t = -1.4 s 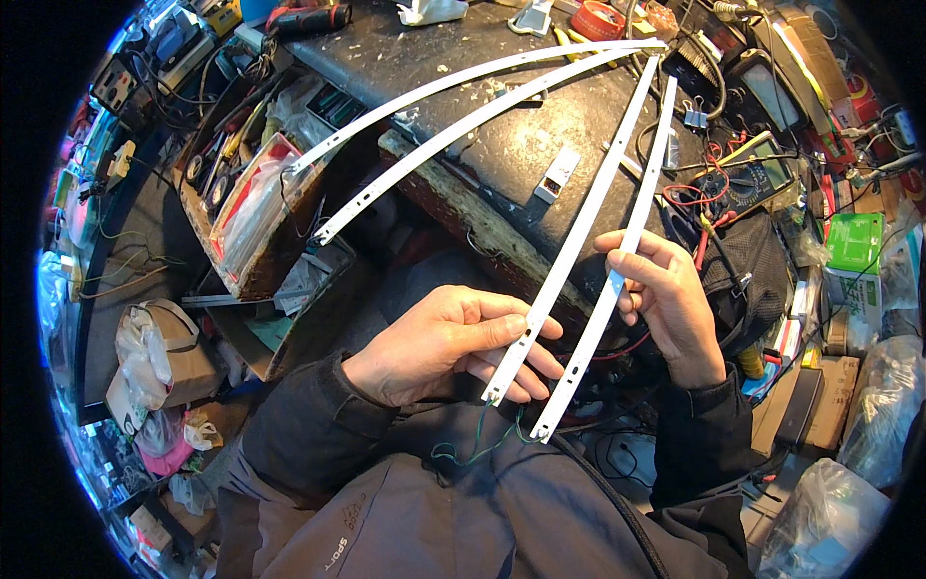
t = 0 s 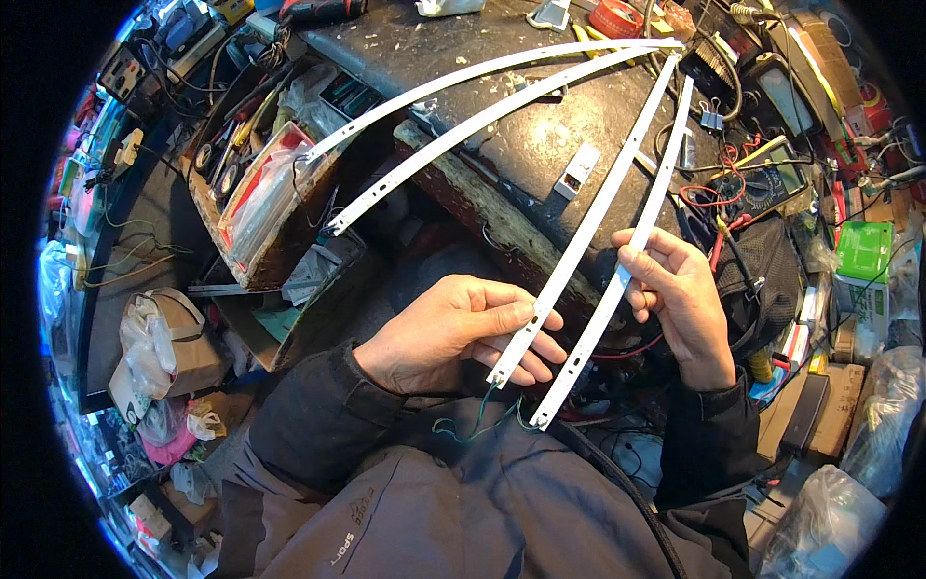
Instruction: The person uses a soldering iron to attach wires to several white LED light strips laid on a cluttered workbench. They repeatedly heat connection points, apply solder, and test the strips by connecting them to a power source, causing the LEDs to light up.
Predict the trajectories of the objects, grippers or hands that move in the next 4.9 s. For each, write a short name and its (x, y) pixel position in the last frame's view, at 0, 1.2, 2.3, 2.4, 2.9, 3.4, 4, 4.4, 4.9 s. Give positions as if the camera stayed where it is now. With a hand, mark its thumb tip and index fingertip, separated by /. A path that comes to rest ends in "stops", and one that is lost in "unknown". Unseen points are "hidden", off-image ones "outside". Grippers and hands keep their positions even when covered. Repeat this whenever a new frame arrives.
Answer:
white LED strip: (598, 211) hidden (598, 212) (598, 212) (596, 210) (594, 207) (617, 161) stops
white LED strip: (638, 239) (637, 238) (638, 238) (638, 239) (638, 239) (639, 238) (671, 182) (691, 152) (668, 137)
thin green wire: (467, 439) hidden (469, 442) (469, 442) (468, 431) (466, 421) (499, 392) (522, 387) (513, 383)
right hand: (623, 247)/(612, 240) (623, 246)/(613, 241) (624, 247)/(613, 240) (623, 248)/(612, 241) (623, 246)/(613, 241) (622, 250)/(613, 244) (626, 253)/(616, 249) (664, 198)/(650, 192) (731, 72)/(722, 74)

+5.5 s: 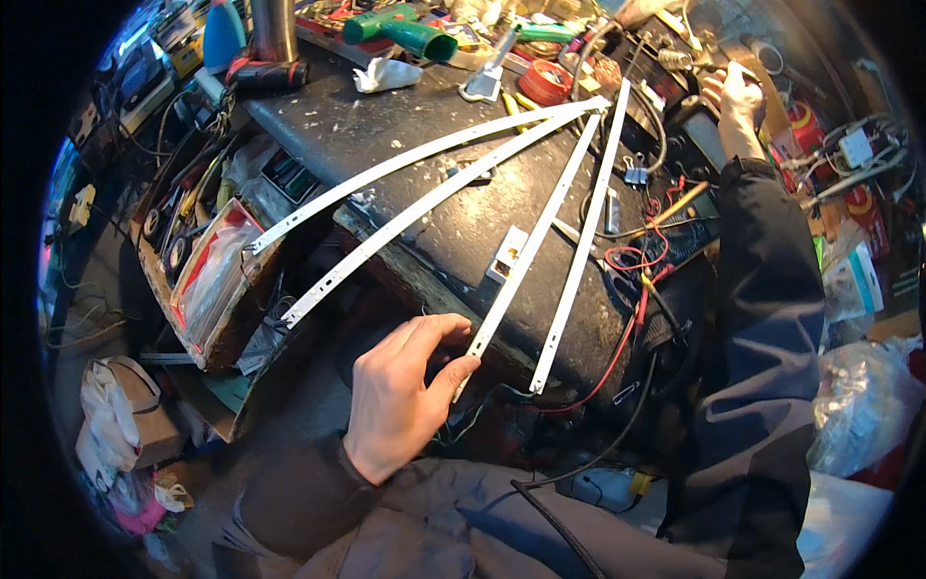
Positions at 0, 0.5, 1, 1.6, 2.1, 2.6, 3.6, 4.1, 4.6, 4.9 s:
white LED strip: (531, 246) (540, 223) stops
black-handled soldering iron: (715, 74) (735, 180) (656, 300) (641, 336) (611, 369) (606, 372) (605, 372) (604, 367) stops
left hand: (469, 355)/(464, 318) (535, 362)/(541, 343) (531, 344)/(536, 317) (531, 333)/(529, 323) (514, 356)/(518, 340) (519, 353)/(519, 341) (524, 351)/(520, 336) (520, 349)/(522, 337) (520, 351)/(522, 343) (520, 357)/(522, 344)
right hand: (727, 64)/(718, 68) (778, 245)/(758, 209) (665, 330)/(681, 315) (646, 359)/(657, 333) (609, 388)/(629, 361) (603, 390)/(622, 364) (602, 388)/(620, 367) (609, 374)/(620, 362) stops

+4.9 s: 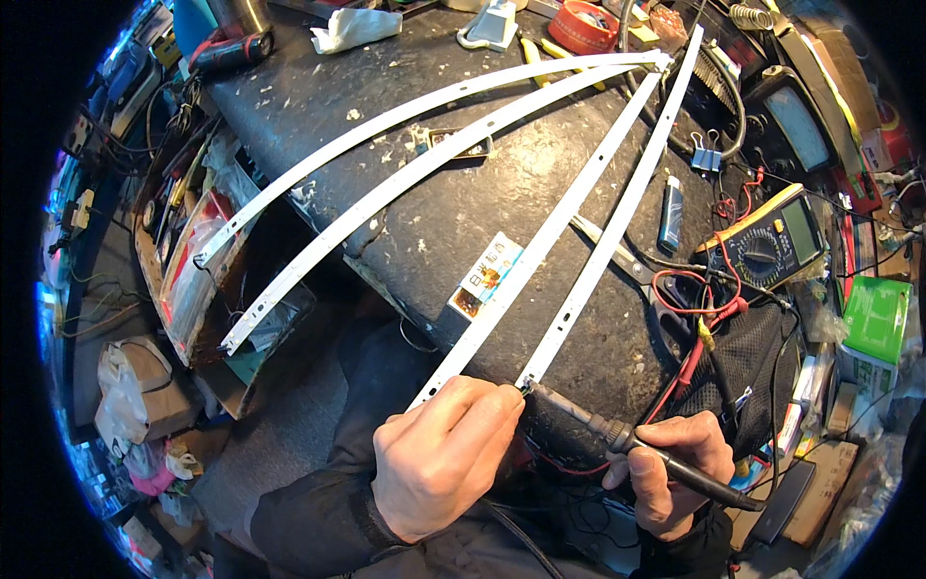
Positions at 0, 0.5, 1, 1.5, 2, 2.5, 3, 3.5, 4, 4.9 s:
left hand: (510, 411)/(511, 401) (494, 422)/(518, 398) (488, 423)/(518, 396) (504, 417)/(513, 397) (505, 415)/(509, 397) (508, 410)/(508, 396) (504, 407)/(505, 393) stops
right hand: (623, 454)/(647, 429) (628, 451)/(651, 435) (624, 456)/(647, 441) (621, 459)/(647, 439) (622, 460)/(649, 437) (619, 459)/(648, 440) (620, 463)/(649, 444) (619, 463)/(646, 446) (616, 467)/(646, 443) (603, 466)/(632, 444)

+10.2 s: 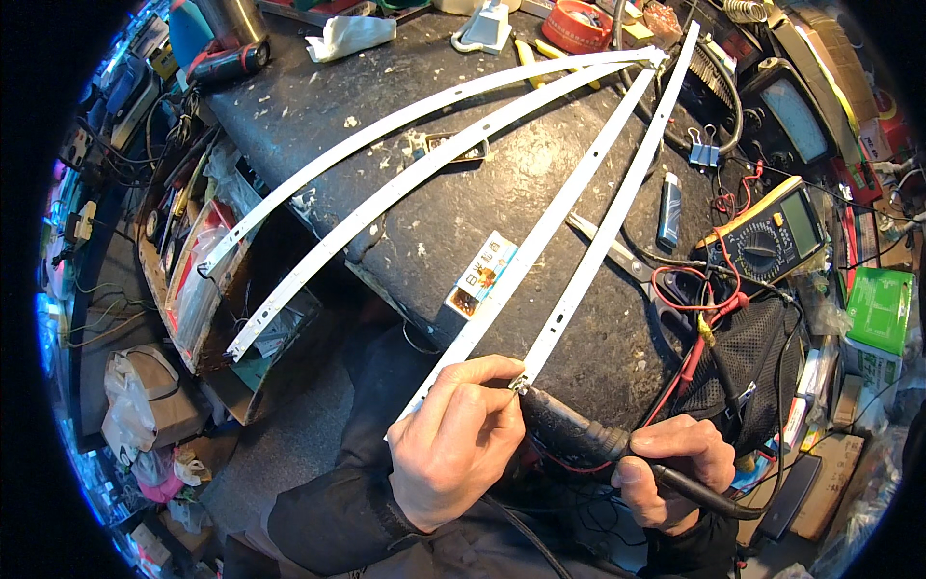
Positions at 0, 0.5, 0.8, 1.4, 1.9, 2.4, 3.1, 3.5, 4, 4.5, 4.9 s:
left hand: (509, 398)/(503, 399) (510, 402)/(503, 404) (509, 402)/(504, 402) (515, 407)/(509, 399) (501, 420)/(497, 403) (508, 420)/(511, 410) (509, 420)/(511, 406) (516, 414)/(513, 409) stops
right hand: (607, 466)/(633, 440) (605, 466)/(638, 437) (616, 468)/(651, 438) (624, 473)/(656, 446) (621, 473)/(653, 445) (617, 469)/(649, 453) (613, 464)/(643, 449) (615, 461)/(643, 449) (618, 465)/(646, 451) (611, 466)/(638, 451) (610, 462)/(636, 451)

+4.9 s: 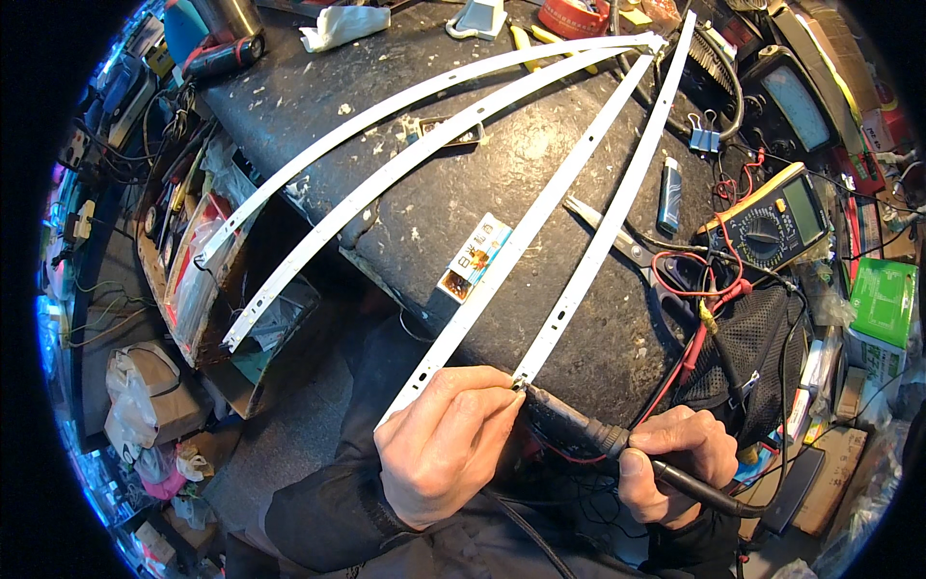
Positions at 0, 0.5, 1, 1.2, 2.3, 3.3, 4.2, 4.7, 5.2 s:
black-handled soldering iron: (615, 441) (616, 442) (616, 443) (616, 443) (675, 435) (676, 430) (689, 426) (691, 421) (685, 430)
left hand: (515, 397)/(511, 396) (516, 397)/(511, 397) (517, 396)/(510, 398) (517, 396)/(509, 397) (515, 391)/(508, 395) (510, 399)/(506, 388) outside outside (451, 560)/(468, 563)
right hand: (611, 452)/(637, 442) (611, 457)/(639, 441) (611, 456)/(639, 439) (609, 457)/(638, 440) (661, 466)/(705, 440) (660, 464)/(703, 434) (699, 467)/(721, 425) (707, 467)/(724, 421) (667, 476)/(708, 434)

